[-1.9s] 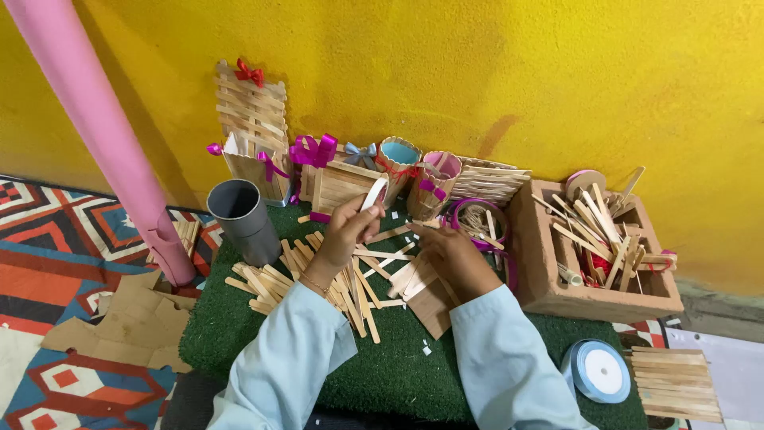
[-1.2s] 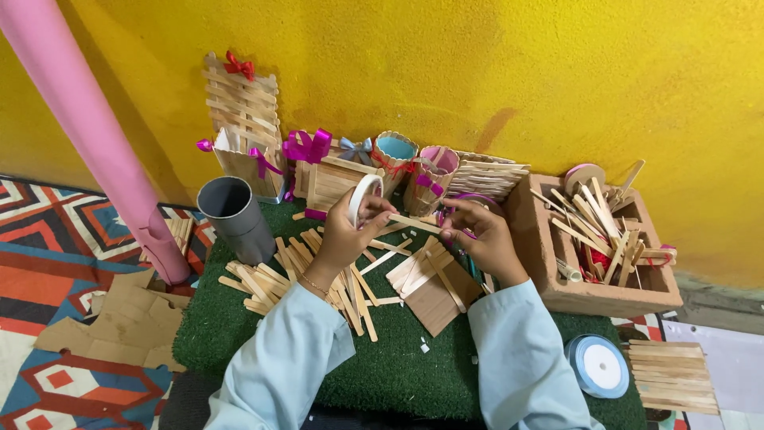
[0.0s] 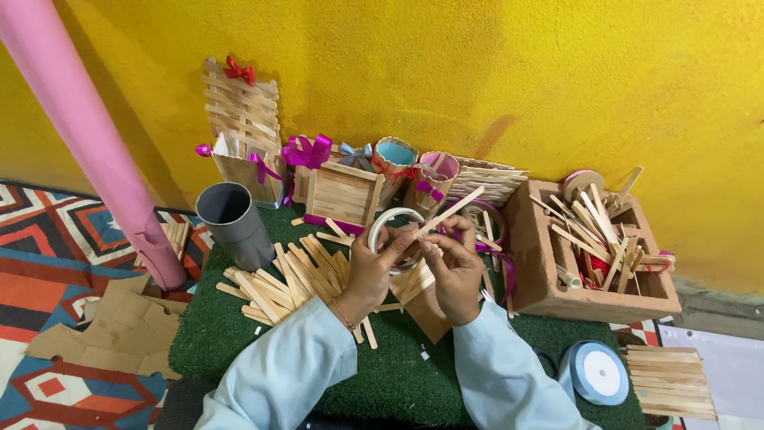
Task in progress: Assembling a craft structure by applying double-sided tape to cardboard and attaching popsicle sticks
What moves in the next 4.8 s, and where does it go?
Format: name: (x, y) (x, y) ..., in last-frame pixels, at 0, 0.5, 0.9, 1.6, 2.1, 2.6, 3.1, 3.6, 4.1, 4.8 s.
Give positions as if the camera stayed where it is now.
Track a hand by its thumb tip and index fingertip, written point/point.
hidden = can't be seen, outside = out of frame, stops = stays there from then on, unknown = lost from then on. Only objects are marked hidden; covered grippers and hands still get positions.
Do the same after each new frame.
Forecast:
white double-sided tape roll: (396, 235) (397, 236) (397, 235) (386, 228) (394, 233) (379, 219) (396, 220) (397, 226) (398, 235) (396, 225)
wooden popsicle stick: (450, 211) (455, 210) (450, 207) (443, 201) (451, 214) (438, 226) (427, 275) stops
left hand: (408, 232)/(384, 247) (408, 234)/(384, 249) (407, 234)/(382, 248) (406, 236)/(396, 239) (417, 244)/(404, 243) (409, 229)/(387, 241) (411, 243)/(419, 212) (410, 259)/(409, 202) (398, 231)/(409, 203) (421, 251)/(431, 251)
right hand: (423, 243)/(424, 237) (419, 243)/(419, 239) (422, 243)/(421, 234) (419, 245)/(415, 227) (426, 241)/(481, 196) (432, 255)/(480, 192) (432, 244)/(434, 215) (430, 242)/(431, 233) (415, 250)/(417, 236) (449, 233)/(438, 222)

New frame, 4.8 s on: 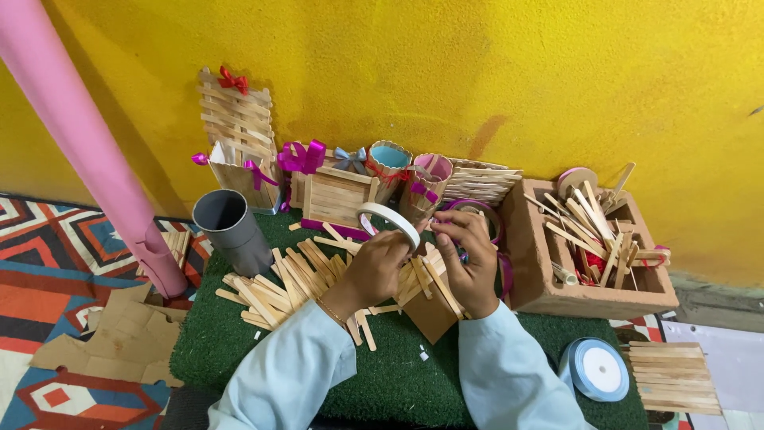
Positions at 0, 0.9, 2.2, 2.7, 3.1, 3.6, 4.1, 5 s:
white double-sided tape roll: (389, 227) (396, 225) (392, 225) (393, 228) (396, 233) (355, 200) (342, 194) (384, 220)
wooden popsicle stick: (420, 275) (420, 275) (420, 275) (420, 275) (420, 275) (420, 275) (418, 265) (415, 249)
left hand: (415, 252)/(425, 252) (410, 257)/(411, 267) (398, 245)/(407, 249) (404, 252)/(406, 255) (407, 257)/(403, 264) (351, 224)/(362, 233) (344, 212)/(364, 215) (407, 239)/(384, 237)
right hand: (441, 233)/(430, 223) (417, 244)/(418, 241) (412, 244)/(411, 234) (412, 244)/(410, 246) (415, 249)/(415, 257) (434, 238)/(431, 249) (405, 262)/(405, 226) (404, 251)/(415, 226)

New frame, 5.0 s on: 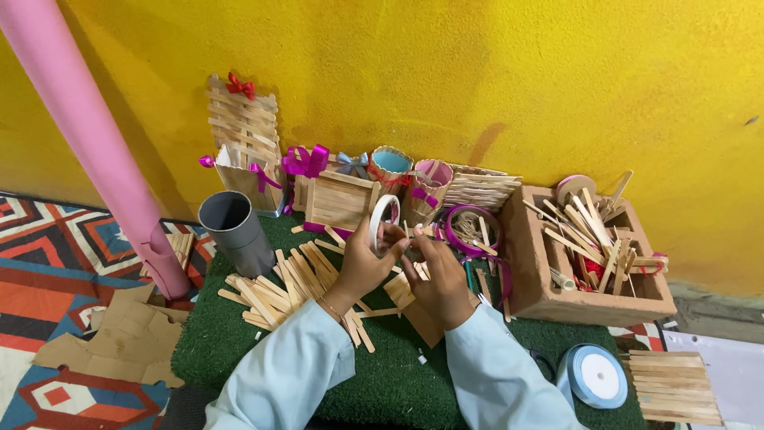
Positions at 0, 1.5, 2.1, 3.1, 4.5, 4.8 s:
wooden popsicle stick: (414, 250) (419, 231) (418, 233) (417, 233) hidden hidden
right hand: (404, 253)/(414, 228) (422, 239)/(419, 238) (422, 240)/(419, 231) (420, 239)/(421, 232) (431, 238)/(427, 220) (411, 252)/(418, 224)

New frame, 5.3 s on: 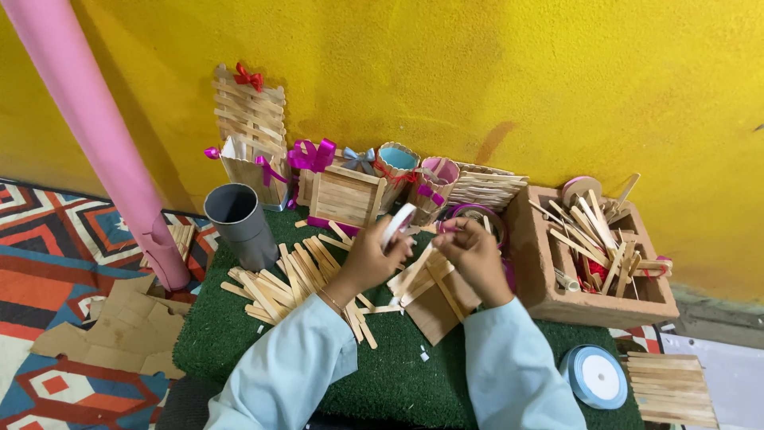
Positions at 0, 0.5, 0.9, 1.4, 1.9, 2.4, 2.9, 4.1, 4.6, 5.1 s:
white double-sided tape roll: (399, 226) (372, 202) (358, 197) (351, 194) (394, 217) (401, 226) (406, 226) (417, 248) (413, 278) (414, 282)
black-handled scissors: hidden hidden hidden hidden hidden hidden (514, 340) (465, 328) (436, 312) (437, 314)
wooden popsicle stick: (413, 270) (401, 254) (393, 244) (411, 280) (419, 284) stops
left hand: (410, 246)/(399, 250) (368, 221)/(380, 222) (357, 216)/(373, 209) (361, 202)/(370, 188) (411, 242)/(420, 226) (419, 260)/(425, 243) (408, 243)/(424, 233) (418, 264)/(418, 258) (426, 278)/(428, 270) (428, 285)/(432, 274)
right hand: (434, 243)/(442, 223) (416, 262)/(409, 243) (410, 264)/(409, 243) (445, 285)/(435, 266) (437, 241)/(444, 227) (420, 245)/(425, 236) (506, 346)/(515, 325) (450, 353)/(467, 311) (417, 344)/(444, 304) (420, 339)/(444, 305)

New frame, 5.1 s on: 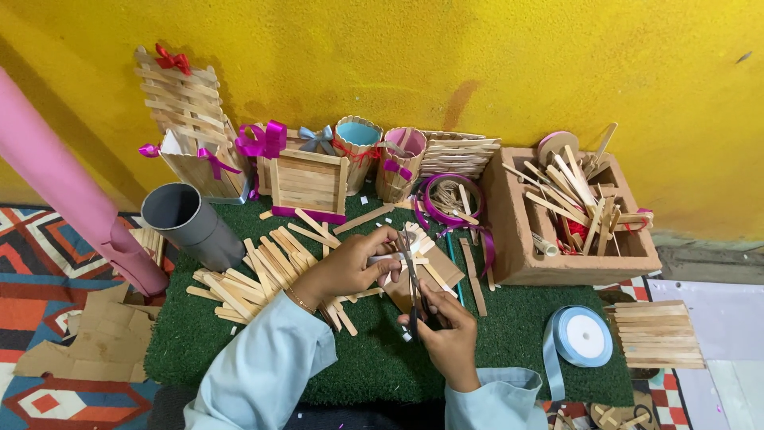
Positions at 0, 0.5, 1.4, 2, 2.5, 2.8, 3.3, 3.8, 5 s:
white double-sided tape roll: (386, 263) (387, 261) (367, 225) (378, 237) (389, 239) (387, 239) (386, 236) (347, 201) (372, 221)
black-handled scissors: (415, 290) (417, 290) (453, 275) (440, 266) (473, 300) (475, 302) (467, 294) (459, 285) (459, 285)
left hand: (400, 264)/(403, 251) (400, 264)/(402, 251) (378, 245)/(378, 237) (385, 246)/(388, 232) (401, 259)/(400, 255) (398, 259)/(398, 253) (398, 257)/(394, 255) (363, 216)/(364, 204) (393, 235)/(396, 234)
right hand: (399, 318)/(420, 281) (402, 317)/(419, 282) (439, 300)/(453, 276) (438, 296)/(456, 266) (475, 336)/(485, 300) (484, 332)/(475, 308) (412, 259)/(413, 254) (418, 243)/(414, 227) (398, 241)/(397, 241)

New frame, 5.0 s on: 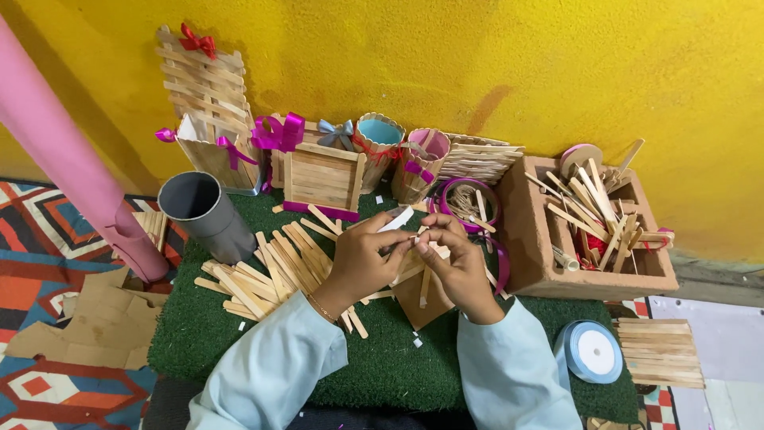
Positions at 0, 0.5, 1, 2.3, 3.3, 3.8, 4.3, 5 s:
white double-sided tape roll: (393, 223) (392, 225) (390, 226) (390, 224) (387, 223) (381, 216) (377, 216) (383, 192)
black-handled scissors: (473, 293) (473, 293) (473, 293) (473, 293) (473, 293) (473, 293) (481, 303) (486, 318)
wooden popsicle stick: (413, 270) (413, 268) (412, 267) (420, 264) (411, 276) (401, 264) (386, 274) (386, 274)
left hand: (414, 240)/(417, 238) (408, 242)/(414, 236) (404, 246)/(412, 240) (404, 249)/(415, 247) (399, 243)/(400, 246) (390, 230)/(391, 234) (396, 239)/(388, 231) (391, 221)/(389, 191)
right hand: (417, 245)/(416, 245) (416, 245)/(416, 247) (415, 248)/(417, 249) (417, 254)/(421, 255) (405, 259)/(405, 257) (475, 301)/(476, 289) (487, 312)/(501, 328) (506, 348)/(501, 318)

